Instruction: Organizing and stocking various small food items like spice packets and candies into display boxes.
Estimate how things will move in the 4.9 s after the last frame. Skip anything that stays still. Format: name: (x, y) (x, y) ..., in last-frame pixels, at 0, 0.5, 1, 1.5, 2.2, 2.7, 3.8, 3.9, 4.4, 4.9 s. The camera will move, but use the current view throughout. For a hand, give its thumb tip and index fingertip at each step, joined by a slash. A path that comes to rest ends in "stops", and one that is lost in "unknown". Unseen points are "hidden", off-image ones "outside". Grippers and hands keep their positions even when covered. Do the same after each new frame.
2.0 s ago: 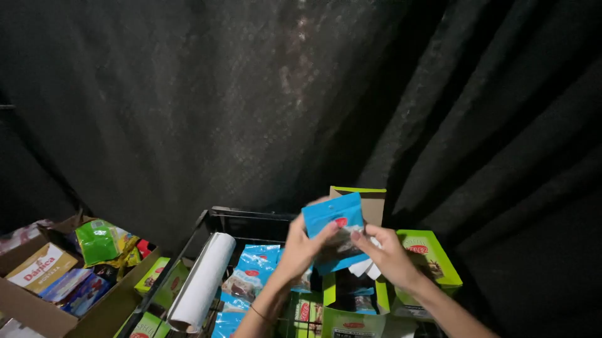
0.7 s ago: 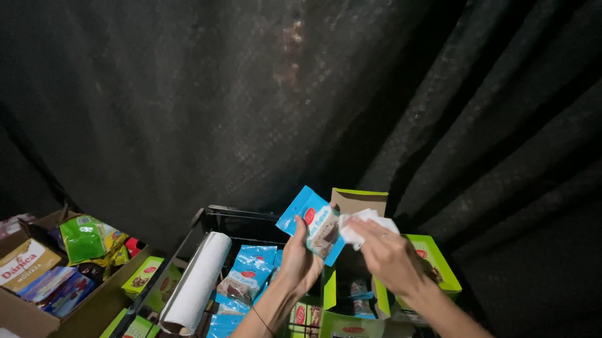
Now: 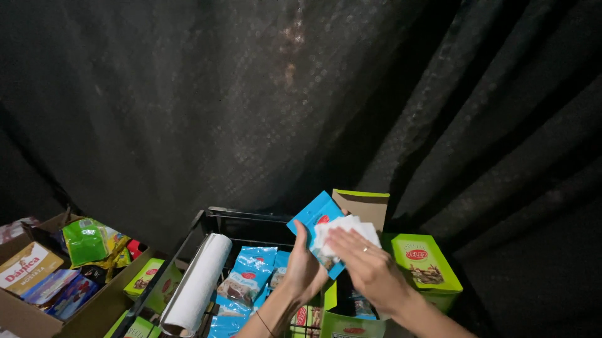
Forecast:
white paper towel wad: (346, 232) (349, 231) (332, 242) (349, 220) (342, 232) (367, 258) (349, 260) (360, 251) (334, 255) (338, 240)
blue shredded coconut packet: (322, 232) (327, 234) (326, 234) (333, 246) (328, 224) (330, 238) (324, 230) (322, 231) (324, 231) (327, 233)
left hand: (298, 219)/(348, 221) (302, 221)/(347, 223) (288, 221)/(344, 222) (305, 222)/(347, 221) (317, 225)/(314, 198) (328, 230)/(334, 227) (312, 224)/(337, 231) (313, 224)/(341, 225) (302, 221)/(342, 222) (294, 221)/(345, 220)
right hand: (352, 255)/(326, 241) (358, 253)/(328, 236) (335, 274)/(309, 249) (317, 288)/(334, 219) (352, 257)/(340, 235) (349, 245)/(363, 241) (342, 277)/(323, 270) (345, 260)/(334, 257) (344, 260)/(332, 248) (347, 255)/(325, 229)

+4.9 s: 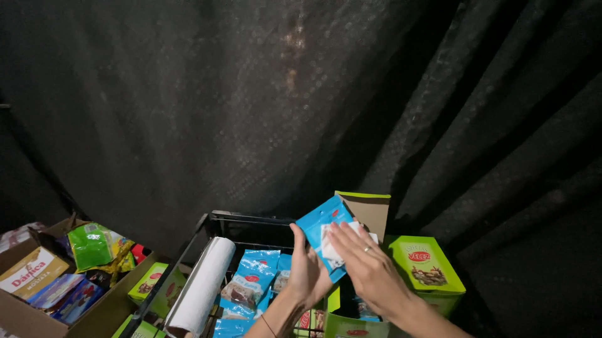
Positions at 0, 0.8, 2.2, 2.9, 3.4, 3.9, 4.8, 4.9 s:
white paper towel wad: (340, 241) (345, 229) (396, 231) (360, 283) (363, 247) (359, 239) (365, 231) (358, 225)
blue shredded coconut packet: (329, 235) (343, 249) (376, 259) (367, 306) stops
blue shredded coconut packet: (249, 280) (249, 280) (249, 280) (249, 280) (256, 268) (276, 240) (330, 235) (326, 233)
left hand: (297, 223)/(347, 222) (319, 227)/(354, 222) (331, 234)/(319, 211) (283, 260)/(285, 239) (259, 266)/(248, 246) (282, 234)/(267, 239) (320, 231)/(334, 243) (313, 224)/(322, 236)
right hand: (350, 256)/(328, 231) (354, 250)/(336, 221) (377, 242)/(377, 221) (363, 307)/(361, 295) (346, 251)/(350, 239) (363, 240)/(367, 235) (360, 239)/(355, 223) (371, 239)/(359, 224)

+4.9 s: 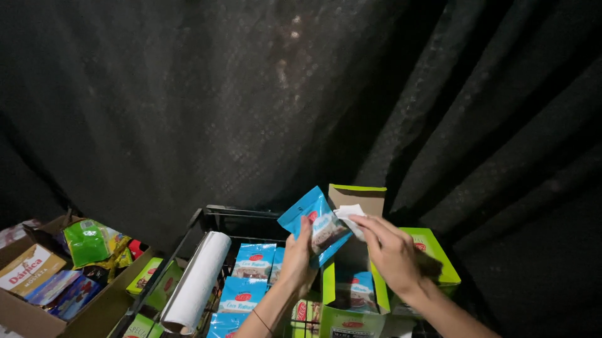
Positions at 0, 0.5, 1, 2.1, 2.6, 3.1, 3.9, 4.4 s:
white paper towel wad: (351, 218) (349, 239) (351, 235) (330, 220) (333, 213) (331, 212) (322, 223) (340, 214)
blue shredded coconut packet: (316, 226) (306, 225) (307, 222) (310, 218) (320, 224) (321, 226) (335, 229) (327, 227)
left hand: (306, 217)/(315, 229) (290, 217)/(333, 211) (296, 217)/(333, 209) (288, 215)/(334, 208) (296, 217)/(335, 209) (298, 218)/(334, 216) (294, 226)/(339, 219) (301, 221)/(339, 212)
right hand: (364, 231)/(351, 217) (340, 261)/(319, 256) (340, 262)/(324, 253) (324, 260)/(318, 221) (315, 268)/(319, 216) (317, 271)/(320, 219) (308, 291)/(308, 232) (320, 264)/(333, 213)

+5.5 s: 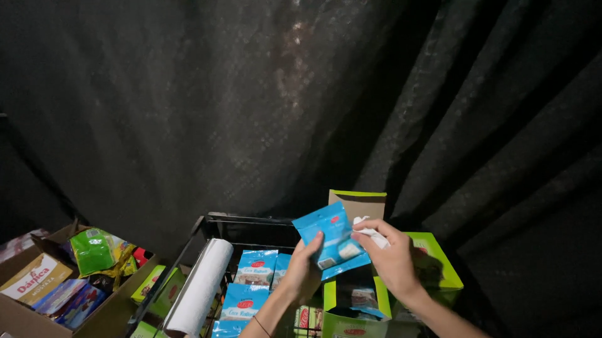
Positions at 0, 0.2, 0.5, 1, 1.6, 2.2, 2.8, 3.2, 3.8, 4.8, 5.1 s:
white paper towel wad: (372, 233) (348, 223) (320, 251) (338, 222) (321, 241) (333, 224) (350, 221) (386, 243) (385, 255) (357, 255) (359, 245)
blue shredded coconut packet: (331, 240) (327, 235) (318, 230) (313, 230) (330, 233) (332, 244) (348, 230) (355, 255) (357, 256) (352, 274) (351, 278)
left hand: (325, 233)/(331, 229) (317, 228)/(327, 224) (300, 226)/(330, 230) (298, 225)/(322, 220) (293, 225)/(334, 231) (305, 227)/(343, 220) (333, 240)/(323, 211) (340, 246)/(334, 230) (332, 254)/(341, 255) (339, 264)/(344, 259) (335, 257)/(339, 260)
right hand: (354, 236)/(353, 233) (361, 240)/(348, 234) (338, 274)/(302, 265) (357, 239)/(330, 222) (317, 302)/(304, 254) (313, 293)/(317, 229) (352, 250)/(346, 222) (364, 250)/(369, 231) (371, 264)/(370, 257) (365, 272)/(364, 273) (365, 269)/(362, 273)

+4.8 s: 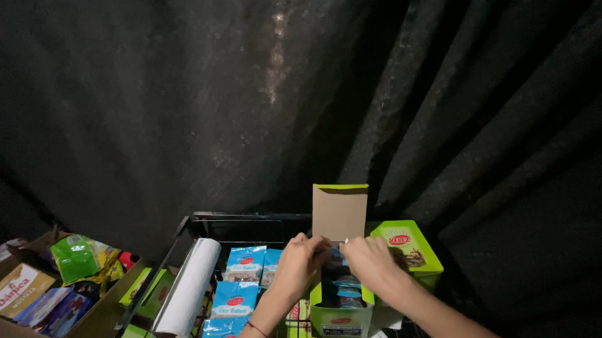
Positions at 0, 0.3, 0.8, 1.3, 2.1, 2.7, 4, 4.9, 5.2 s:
white paper towel wad: (344, 244) (345, 234) (346, 212) (328, 223) (342, 213) (355, 204) (358, 201) (310, 225) (314, 224)
blue shredded coconut packet: (234, 301) (234, 301) (234, 301) (244, 298) (311, 226) (297, 214) (289, 216) (301, 221) (304, 223)
left hand: (326, 254)/(330, 249) (322, 248)/(326, 250) (272, 260)/(266, 247) (259, 313)/(224, 266) (300, 215)/(289, 222) (287, 208)/(308, 214) (292, 211)/(314, 210) (279, 213)/(332, 215) (280, 215)/(332, 212)
right hand: (352, 260)/(351, 261) (353, 257)/(350, 261) (355, 223)/(341, 213) (355, 238)/(329, 229) (328, 250)/(335, 247) (357, 219)/(356, 198) (371, 214)/(354, 198) (301, 299)/(294, 230) (306, 294)/(297, 225)

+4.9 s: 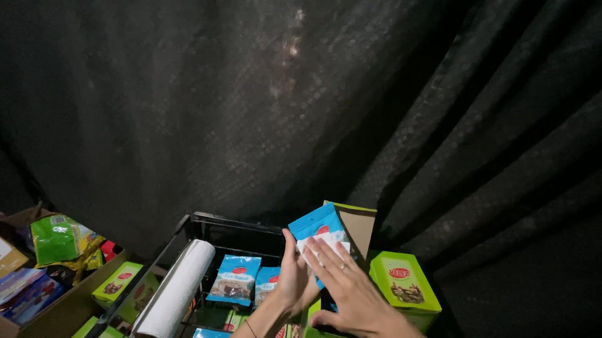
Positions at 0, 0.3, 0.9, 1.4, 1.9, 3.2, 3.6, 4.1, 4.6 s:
white paper towel wad: (320, 245) (325, 244) (339, 226) (326, 235) (357, 264) (330, 244) (328, 231) (317, 249) (340, 231)
blue shredded coconut packet: (320, 239) (323, 242) (329, 250) (318, 233) (319, 247) (308, 237) (313, 241) (325, 242) (329, 250)
left hand: (288, 228)/(340, 238) (290, 230)/(339, 235) (299, 232)/(342, 231) (315, 233)/(325, 223) (322, 238)/(332, 226) (295, 225)/(329, 220) (293, 228)/(329, 224) (282, 226)/(341, 231) (303, 233)/(347, 233)
right hand: (302, 320)/(303, 248) (309, 315)/(307, 243) (300, 299)/(332, 224) (329, 273)/(324, 233) (344, 256)/(346, 241) (337, 263)/(319, 253) (343, 258)/(322, 232) (298, 312)/(296, 256) (322, 275)/(331, 230)

